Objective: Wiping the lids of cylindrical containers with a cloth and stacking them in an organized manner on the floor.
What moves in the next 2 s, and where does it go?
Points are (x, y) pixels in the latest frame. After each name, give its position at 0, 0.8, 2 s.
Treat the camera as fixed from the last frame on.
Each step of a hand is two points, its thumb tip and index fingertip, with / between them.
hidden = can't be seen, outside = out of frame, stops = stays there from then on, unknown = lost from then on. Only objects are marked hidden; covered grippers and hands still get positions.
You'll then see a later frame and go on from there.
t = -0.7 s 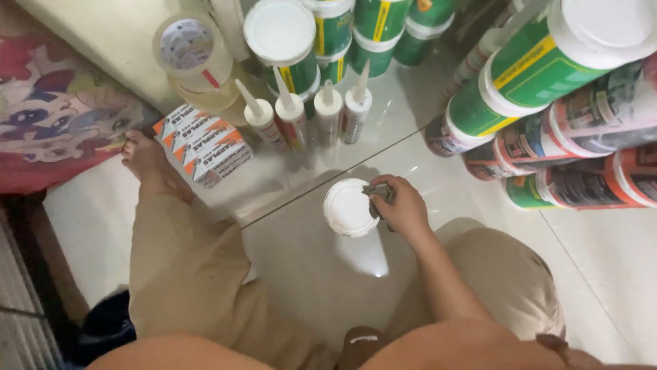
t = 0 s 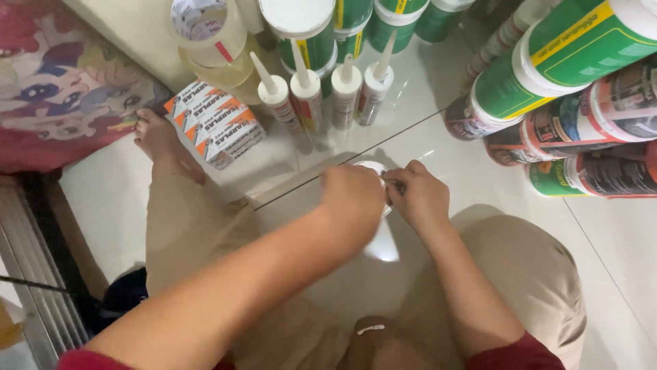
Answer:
gray wiping cloth: (396, 187) (408, 200) (413, 209)
cylindrical container with white lid: (369, 187) (376, 192) (384, 202)
left hand: (311, 185)/(297, 155) (362, 220)/(354, 169) (345, 188)/(356, 156)
right hand: (393, 189)/(389, 180) (406, 199)/(408, 195) (413, 207)/(419, 197)

